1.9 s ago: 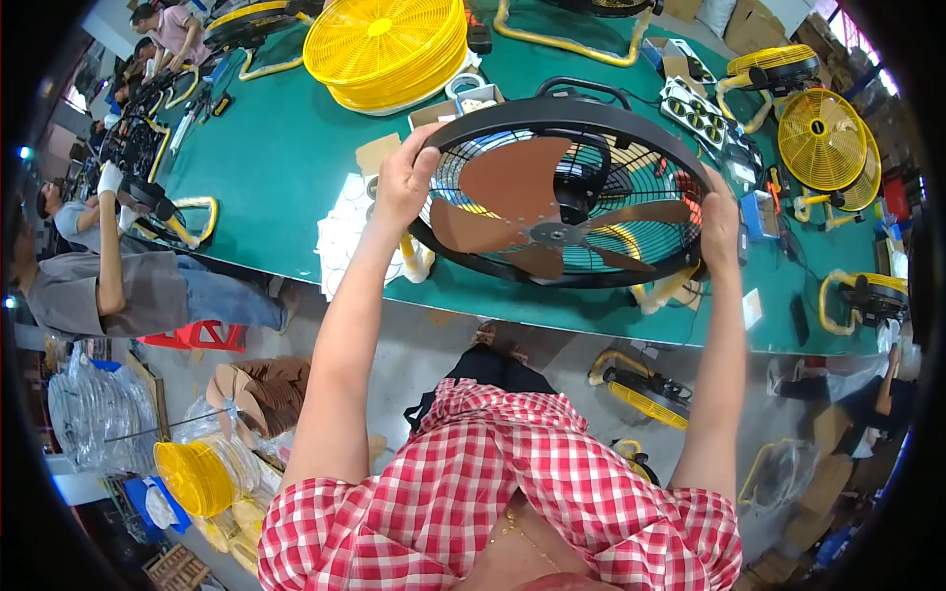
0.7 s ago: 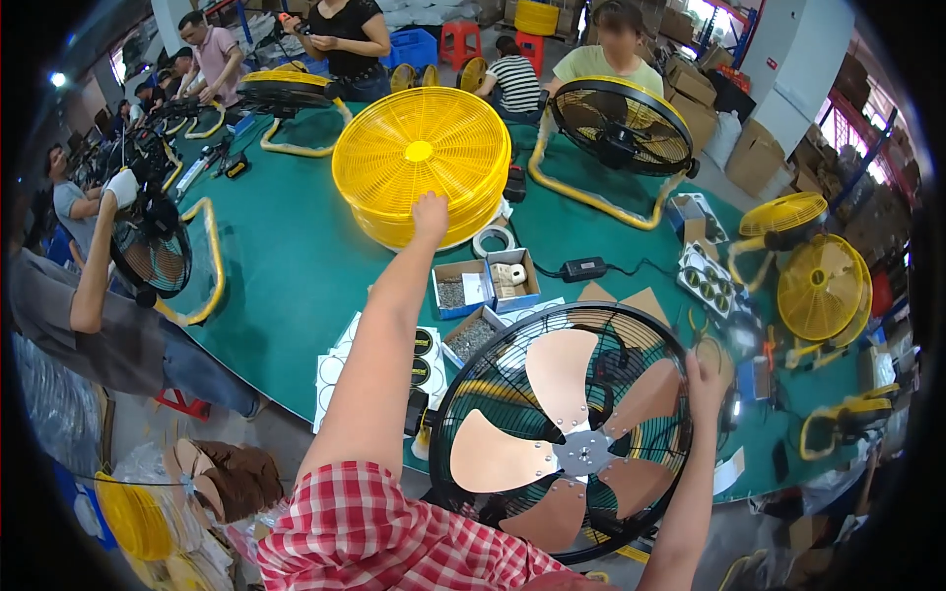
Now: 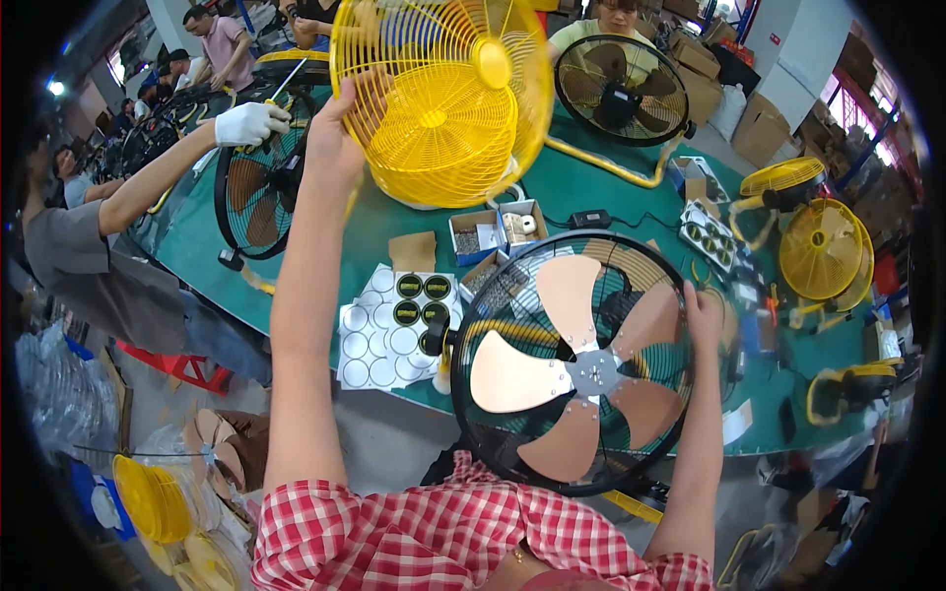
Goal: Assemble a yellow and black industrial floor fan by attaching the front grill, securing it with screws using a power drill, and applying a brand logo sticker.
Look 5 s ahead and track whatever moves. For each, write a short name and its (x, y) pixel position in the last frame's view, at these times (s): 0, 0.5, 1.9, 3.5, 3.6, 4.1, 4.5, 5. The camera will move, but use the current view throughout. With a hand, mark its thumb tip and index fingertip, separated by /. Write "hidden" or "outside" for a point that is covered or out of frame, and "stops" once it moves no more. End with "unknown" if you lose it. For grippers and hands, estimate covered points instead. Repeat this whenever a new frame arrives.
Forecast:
black floor fan with copper blades: (576, 363) (606, 407) stops
yellow front grill: (446, 89) (591, 239) (680, 359) (630, 380) (626, 384) (605, 392) (600, 389) (598, 388)
left hand: (343, 79)/(371, 70) (409, 257)/(448, 215) (494, 409)/(503, 349) (472, 393)/(481, 362) (471, 392)/(476, 368) (475, 382)/(452, 361) (479, 385)/(438, 364) (486, 390)/(448, 366)
right hand: (689, 284)/(686, 304) (739, 262)/(711, 250) (738, 366)/(707, 332) (733, 302)/(721, 292) (728, 307)/(720, 295) (699, 338)/(704, 317) (692, 335)/(700, 316) (678, 295)/(691, 258)

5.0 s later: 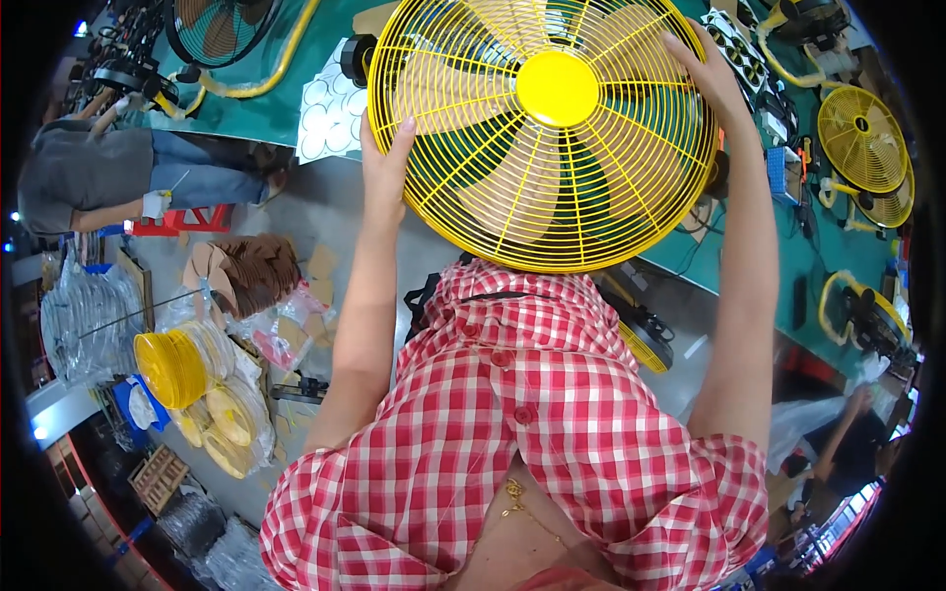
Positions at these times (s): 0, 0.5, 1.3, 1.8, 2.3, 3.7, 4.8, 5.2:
yellow front grill: (547, 114) (544, 117) (551, 119) (545, 120) (540, 121) (471, 98) (505, 76) (505, 76)
orange and black power drill: hidden hidden hidden hidden hidden (750, 156) (800, 383) (784, 447)
left hand: (413, 123)/(382, 108) (412, 113)/(380, 105) (415, 120)/(372, 114) (415, 125)/(370, 109) (412, 121)/(369, 108) (335, 101)/(321, 102) (427, 46)/(433, 40) (485, 67)/(487, 64)
right hand: (675, 46)/(699, 25) (664, 41)/(668, 33) (668, 41)/(668, 28) (663, 38)/(667, 26) (653, 42)/(657, 39) (736, 155)/(743, 146) (845, 416)/(861, 363) (825, 465)/(848, 418)

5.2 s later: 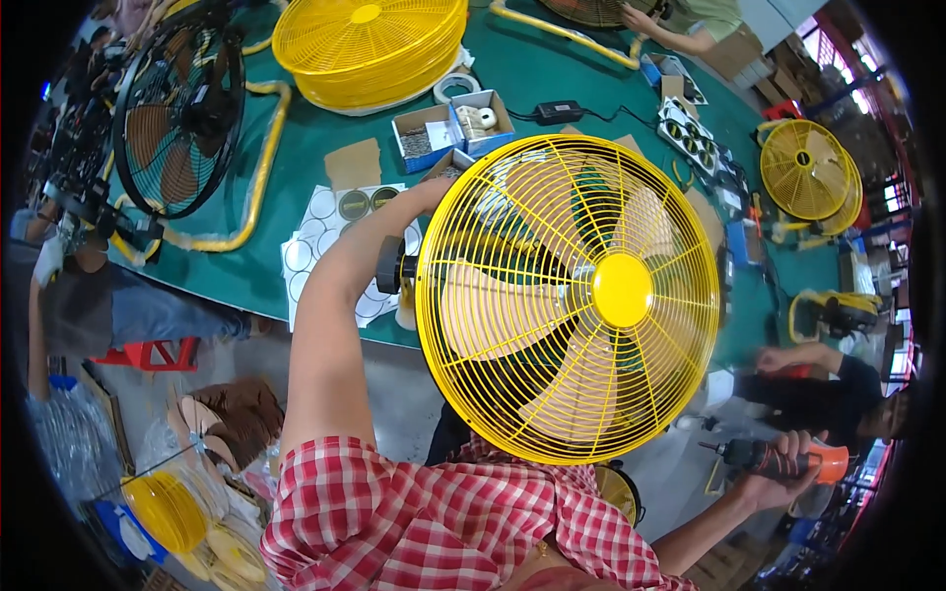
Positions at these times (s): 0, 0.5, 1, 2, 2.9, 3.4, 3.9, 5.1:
orange and black power drill: (783, 460) (785, 472) (796, 425) (735, 444) (709, 481) (707, 454) (701, 454) (738, 420)
small metal screws: hidden hidden (348, 292) (584, 434) (583, 429) (578, 414) (571, 403) hidden
left hand: (462, 199)/(462, 194) (432, 155)/(438, 153) (339, 308)/(350, 287) (573, 431)/(585, 426) (573, 424)/(583, 423) (567, 414)/(581, 413) (566, 404)/(580, 410) (550, 405)/(555, 403)
right hand: (816, 461)/(825, 426) (813, 474)/(823, 433) (829, 450)/(839, 385) (762, 471)/(771, 405) (712, 513)/(732, 466) (734, 490)/(751, 418) (689, 501)/(699, 429) (720, 456)/(725, 396)

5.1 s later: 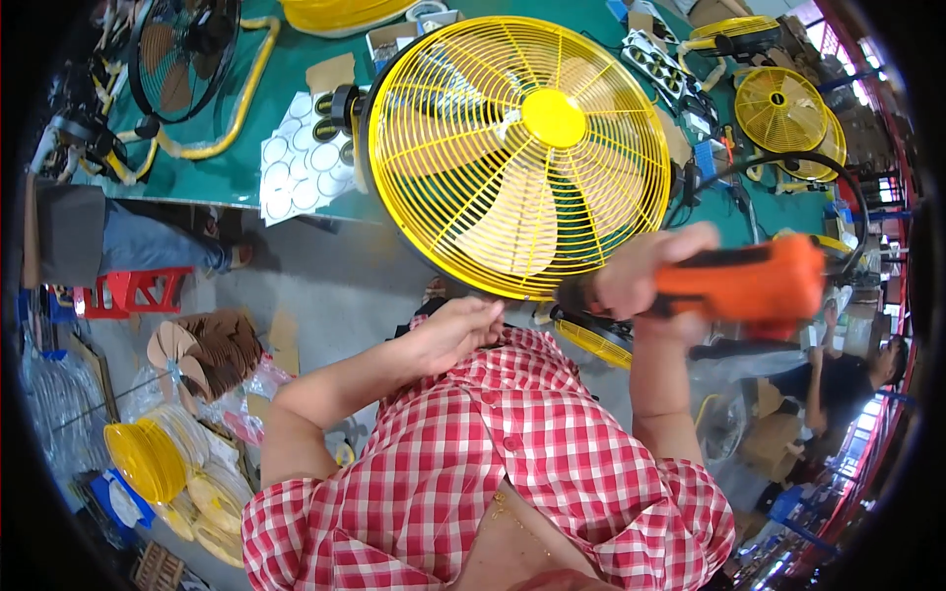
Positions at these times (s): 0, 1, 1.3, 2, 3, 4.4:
black floor fan with copper blades: (517, 155) (558, 139) (559, 148) (557, 152) (568, 160) (558, 162)
yellow front grill: (526, 148) (563, 147) (565, 159) (564, 171) (571, 175) (562, 180)
orange and black power drill: (702, 285) (734, 230) (746, 240) (751, 228) (762, 224) hidden
left hand: (499, 307)/(508, 310) (551, 317)/(550, 313) (509, 264)/(521, 268) (353, 59)/(356, 78) (350, 66)/(356, 96) (625, 108)/(630, 113)
right hand: (684, 340)/(680, 250) (730, 223)/(722, 203) (746, 237)/(736, 209) (753, 220)/(741, 198) (766, 225)/(750, 196) unknown

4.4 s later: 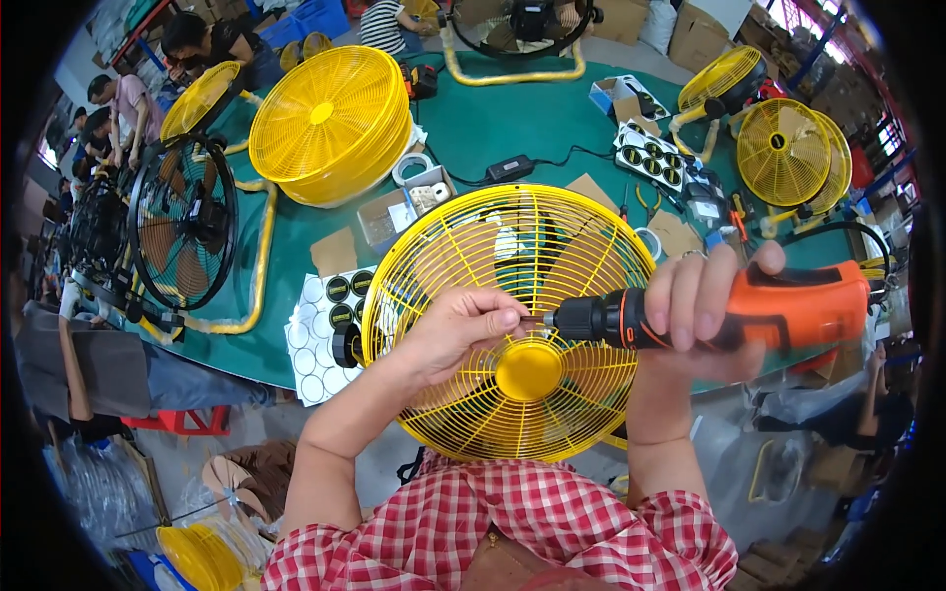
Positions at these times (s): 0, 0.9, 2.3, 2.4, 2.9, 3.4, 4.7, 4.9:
orange and black power drill: (717, 313) (646, 203) (659, 185) (658, 187) (605, 227) (588, 157) (528, 127) (472, 169)
small metal screws: (529, 319) (524, 190) hidden hidden hidden hidden hidden (387, 271)
left hand: (518, 311)/(527, 305) (506, 198)/(524, 184) (511, 231)/(497, 199) (511, 230)/(497, 200) (511, 228)/(492, 203) (514, 229)/(500, 209) (355, 240)/(368, 230) (373, 273)/(383, 261)
right hand: (761, 356)/(770, 243) (610, 204)/(649, 143) (665, 174)/(684, 136) (665, 176)/(684, 138) (549, 238)/(594, 168) (513, 178)/(533, 122) (483, 142)/(509, 97) (439, 175)/(453, 99)

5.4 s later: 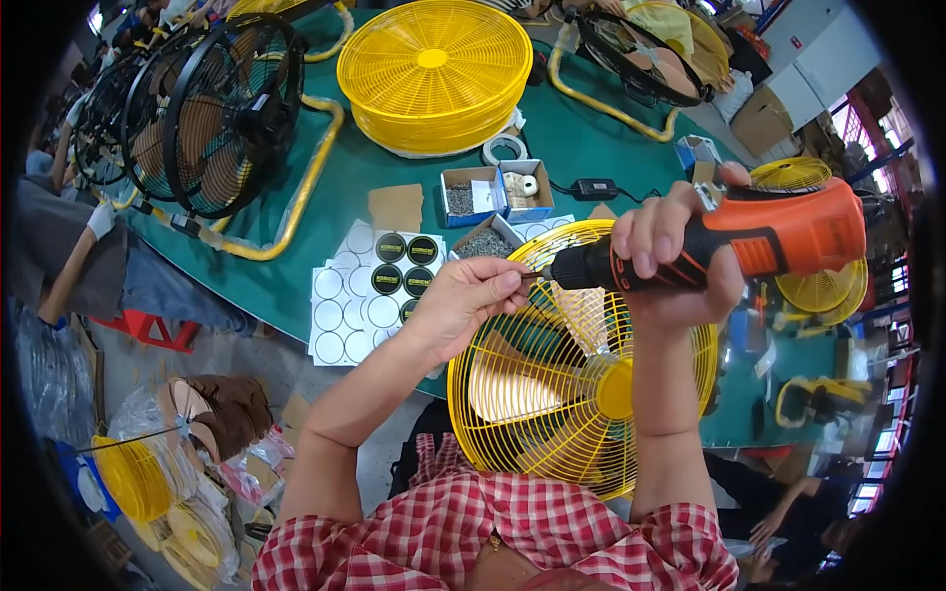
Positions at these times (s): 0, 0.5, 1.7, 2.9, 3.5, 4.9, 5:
orange and black power drill: (712, 245) (676, 200) (642, 182) (657, 323) (592, 278) (583, 449) (588, 464)
small metal screws: (529, 275) (543, 239) hidden (464, 348) (445, 348) (441, 421) (444, 427)
left hand: (515, 277)/(528, 271) (530, 248)/(537, 239) (469, 251)/(478, 242) (445, 357)/(459, 345) (445, 356)/(442, 345) (431, 433)/(440, 420) (432, 438)/(442, 424)
right hand: (741, 260)/(722, 150) (611, 206)/(634, 141) (569, 204)/(589, 142) (659, 350)/(626, 218) (517, 332)/(499, 241) (557, 487)/(509, 376) (568, 499)/(517, 394)

